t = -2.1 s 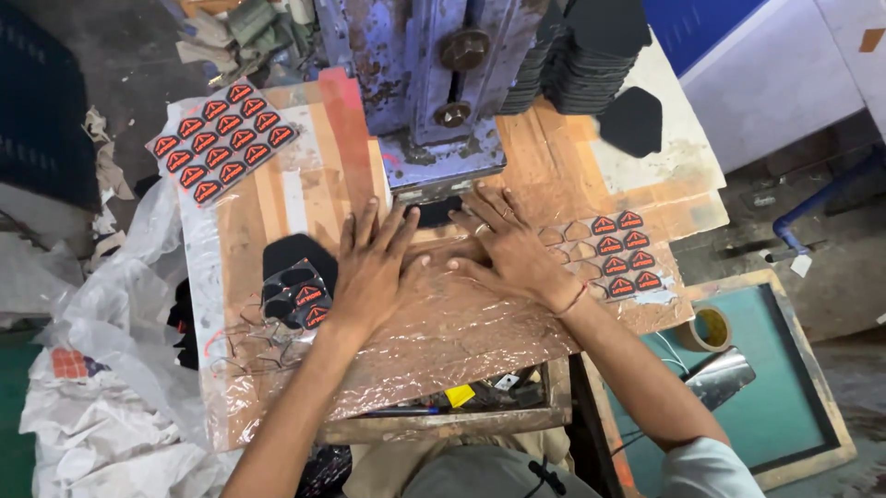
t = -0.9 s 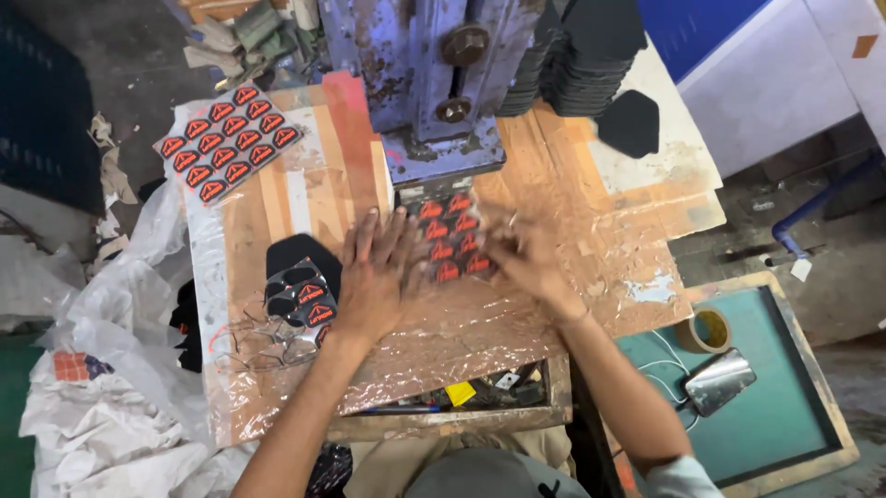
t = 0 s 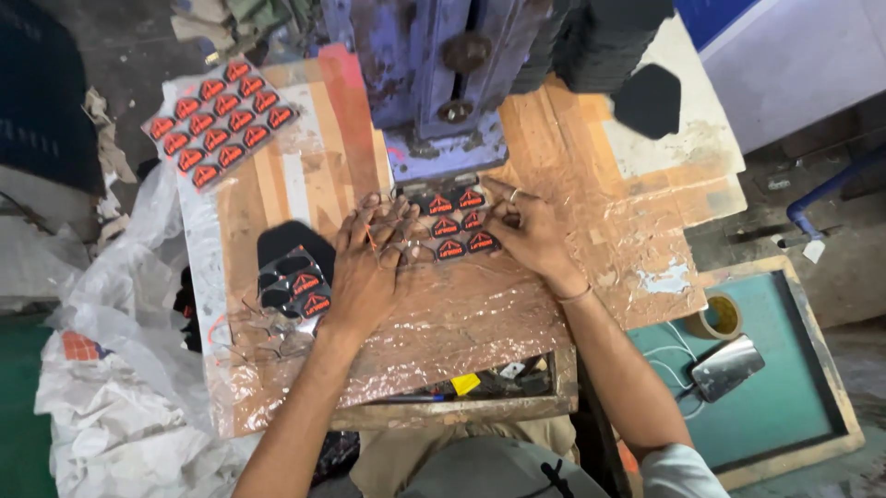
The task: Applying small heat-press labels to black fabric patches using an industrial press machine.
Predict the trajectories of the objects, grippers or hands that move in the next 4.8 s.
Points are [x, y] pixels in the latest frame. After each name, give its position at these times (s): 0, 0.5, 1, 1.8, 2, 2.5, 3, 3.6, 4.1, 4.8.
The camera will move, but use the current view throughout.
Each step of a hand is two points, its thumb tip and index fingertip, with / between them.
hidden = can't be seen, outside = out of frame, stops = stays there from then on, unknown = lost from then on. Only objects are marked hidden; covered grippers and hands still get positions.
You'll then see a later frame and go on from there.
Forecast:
clear sheet of red labels (fuller): [436, 225] [427, 226] [427, 226] [427, 226] [427, 226] [422, 223] [402, 260] [284, 325] [273, 312] [273, 312]
clear sheet of red labels (nearly empty): [280, 306] [279, 325] [420, 327] [575, 268] [572, 254] [592, 250] [609, 252] stops
black fabric patch: [295, 256] [284, 275] [405, 286] [304, 304] [126, 322] hidden hidden hidden hidden hidden
black fabric patch: [435, 199] [435, 199] [435, 199] [435, 199] [435, 199] [427, 193] [370, 198] [278, 257] [263, 254] [263, 254]
black fabric patch: [648, 101] [648, 101] [648, 101] [648, 101] [648, 101] [648, 101] [655, 82] [445, 210] [428, 198] [437, 192]
left hand: [412, 258]/[413, 209] [288, 293]/[213, 255] [405, 301]/[395, 273] [300, 313]/[266, 269] [127, 335]/[86, 324] [416, 196]/[384, 141] [387, 241]/[356, 172] [331, 255]/[271, 196] [425, 246]/[406, 195] [429, 246]/[418, 201]
right hand: [485, 220]/[485, 180] [520, 280]/[516, 251] [423, 315]/[421, 290] [611, 239]/[606, 230] [630, 226]/[630, 211] [650, 210]/[657, 195] [671, 116]/[672, 110] [454, 295]/[463, 229] [451, 242]/[451, 191] [620, 268]/[654, 246]

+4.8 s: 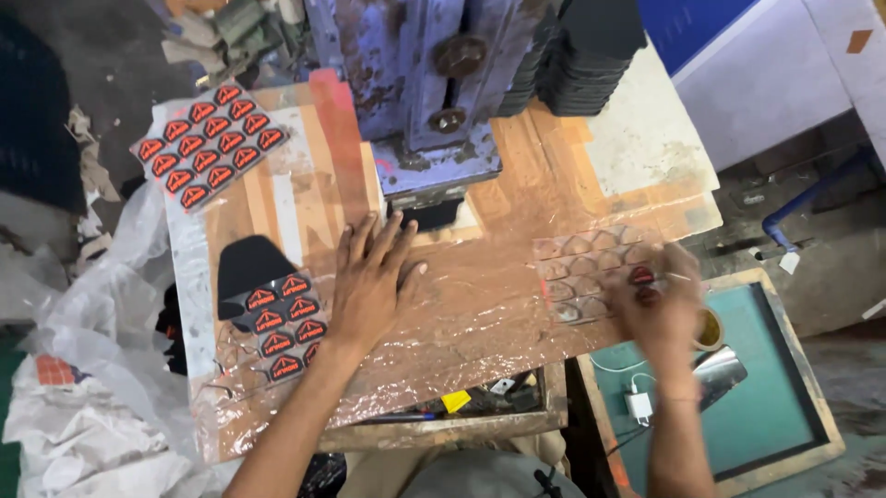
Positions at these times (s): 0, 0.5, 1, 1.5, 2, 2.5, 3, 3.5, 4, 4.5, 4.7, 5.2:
clear sheet of red labels (fuller): [266, 338] [266, 338] [266, 338] [266, 338] [266, 338] [254, 365] [414, 338] [420, 375] [547, 258] [547, 253] [589, 247] [588, 251]
clear sheet of red labels (nearly empty): [598, 274] [426, 267] [387, 211] [377, 217] [371, 213] [374, 206] [374, 206] [374, 206] [374, 206] [374, 206] [376, 201] [290, 272]
black fabric patch: [255, 277] [255, 277] [255, 277] [255, 277] [255, 277] [222, 299] [389, 285] [402, 290] [250, 333] hidden hidden hidden
black fabric patch: [433, 214] [433, 214] [433, 214] [433, 214] [433, 214] [433, 214] [433, 214] [433, 214] [433, 214] [433, 214] [433, 211] [329, 253]
left hand: [423, 269]/[411, 226] [424, 274]/[411, 226] [423, 273]/[407, 227] [421, 273]/[400, 225] [422, 273]/[399, 225] [251, 319]/[193, 295] [406, 292]/[402, 288] [411, 274]/[395, 278] [247, 337]/[183, 297] [394, 267]/[371, 230] [408, 242]/[419, 212] [320, 313]/[327, 288]
right hand: [611, 284]/[643, 262] [483, 278]/[473, 257] [450, 227]/[452, 212] [441, 227]/[441, 211] [439, 227]/[441, 211] [497, 297]/[495, 281] [437, 302]/[438, 289] [463, 407]/[448, 400] [601, 235]/[601, 222] [603, 228]/[611, 209] [640, 213]/[654, 192] [611, 72]/[617, 47]

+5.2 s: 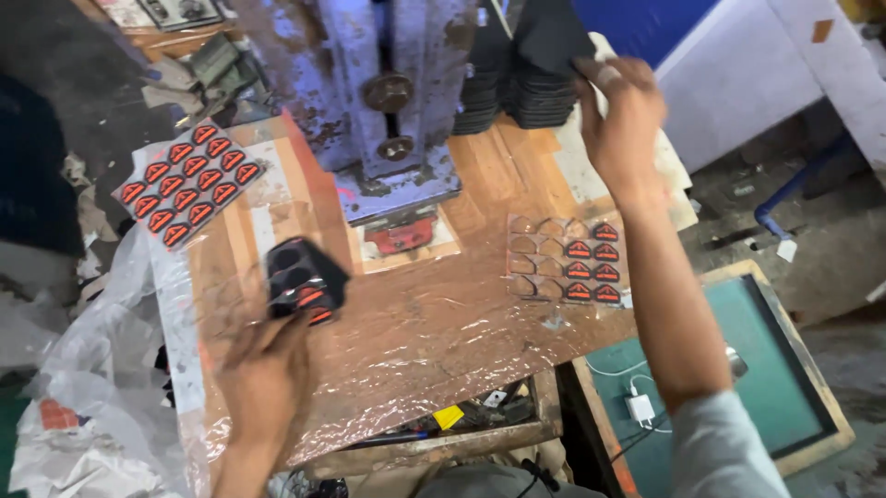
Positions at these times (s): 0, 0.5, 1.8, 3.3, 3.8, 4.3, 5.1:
clear sheet of red labels (fuller): [565, 260] [565, 260] [592, 266] [396, 247] stops
clear sheet of red labels (nearly empty): [266, 297] [208, 335] [208, 335] [208, 335] [231, 337] [365, 372] [485, 356]
black fabric patch: [305, 277] [237, 302] [237, 302] [237, 302] [250, 316] [372, 326] [378, 329]
black fabric patch: [554, 36] [406, 245] stops
left hand: [300, 336]/[307, 311] [391, 298]/[359, 248] [403, 288]/[388, 247] [406, 292]/[388, 246] [268, 297]/[244, 278] [368, 320]/[349, 308] [389, 304]/[380, 299]
right hand: [577, 88]/[581, 64] [427, 314]/[434, 248] [654, 280]/[653, 273] [461, 247]/[457, 208] [499, 301]/[494, 280] [401, 340]/[391, 310] [510, 369]/[505, 361]

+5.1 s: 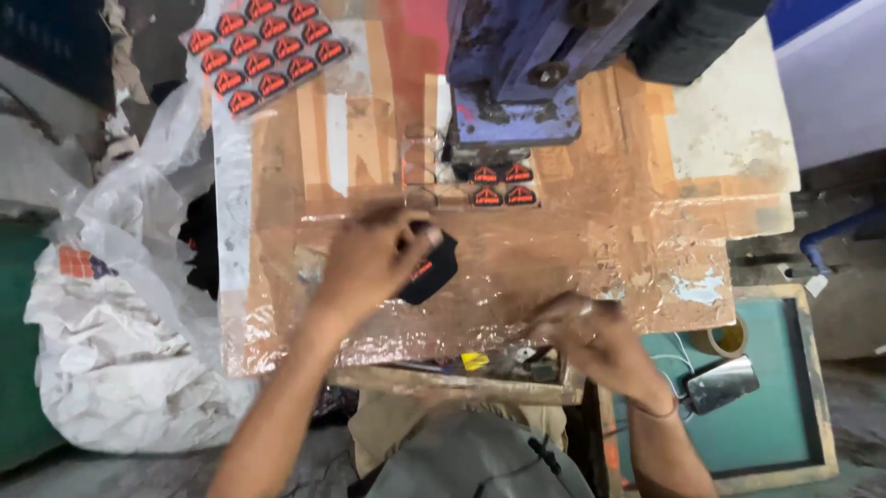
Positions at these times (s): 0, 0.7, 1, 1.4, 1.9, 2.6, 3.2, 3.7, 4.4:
clear sheet of red labels (fuller): [471, 173] [471, 173] [466, 173] [410, 202] [312, 262] [278, 256] stops
clear sheet of red labels (nearly empty): [526, 315] [604, 240] [646, 238] [650, 247] [650, 247] [650, 247] [643, 246] [663, 258] [369, 190]
black fabric patch: [485, 169] [485, 169] [481, 161] [390, 151] [299, 217] [275, 209] stops
black fabric patch: hidden hidden hidden outside [504, 245] [477, 173] stops
left hand: [436, 239]/[423, 231] [414, 188]/[359, 125] [465, 163]/[437, 89] [395, 207]/[388, 152] [299, 267]/[287, 231] [451, 221]/[440, 167] [450, 223]/[440, 174] [448, 228]/[443, 179] [444, 239]/[436, 204]
right hand: [548, 334]/[545, 324] [673, 221]/[675, 212] [704, 205]/[724, 184] [702, 17]/outside [538, 321]/[549, 270] [487, 219]/[498, 168] [684, 263]/[707, 250] [696, 273]/[713, 277] [424, 198]/[412, 181]

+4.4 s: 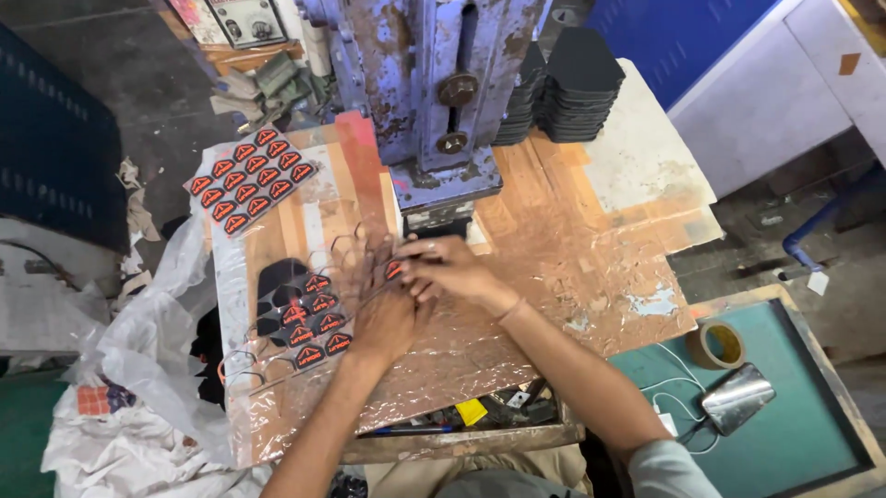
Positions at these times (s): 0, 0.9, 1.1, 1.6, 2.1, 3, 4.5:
clear sheet of red labels (fuller): [291, 332] [291, 332] [291, 332] [291, 332] [291, 332] [291, 332] [447, 335]
clear sheet of red labels (nearly empty): [363, 266] [385, 225] stops
black fabric patch: [287, 295] [287, 295] [287, 295] [287, 295] [287, 295] [287, 295] [438, 307]
left hand: [433, 298]/[423, 270] [442, 290]/[423, 242] [445, 292]/[424, 243] [445, 295]/[420, 243] [447, 297]/[423, 241] [448, 299]/[426, 243] [430, 283]/[429, 294]
right hand: [410, 267]/[399, 255] [464, 245]/[474, 233] [464, 268]/[467, 252] [461, 275]/[460, 234] [458, 275]/[463, 232] [459, 276]/[464, 235] [461, 290]/[455, 280]

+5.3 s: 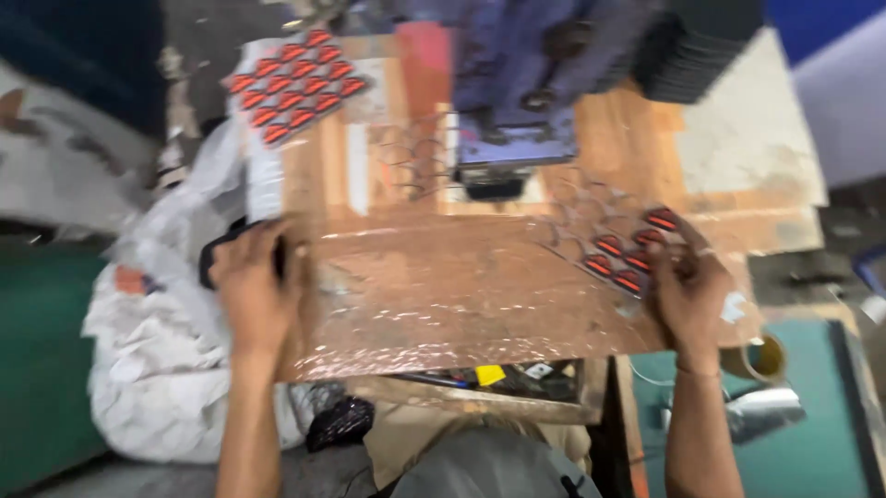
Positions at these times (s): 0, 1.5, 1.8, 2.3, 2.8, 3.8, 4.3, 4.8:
clear sheet of red labels (fuller): [609, 238] [656, 253] [656, 253] [656, 253] [707, 258] [480, 164] [481, 168] [481, 171]
clear sheet of red labels (nearly empty): [422, 160] [286, 249] [289, 239] stops
black fabric patch: [494, 188] [328, 226] stops
black fabric patch: hidden [502, 270] [494, 188] stops
left hand: [319, 248]/[309, 222] [389, 280]/[370, 236] [481, 234]/[473, 179] [480, 239]/[472, 192] stops
right hand: [657, 243]/[673, 216] [520, 336]/[532, 286] [494, 248]/[518, 185] [506, 237]/[515, 188] [720, 277]/[742, 273] [543, 189]/[545, 161] [545, 188]/[546, 161] [544, 192]/[544, 168]

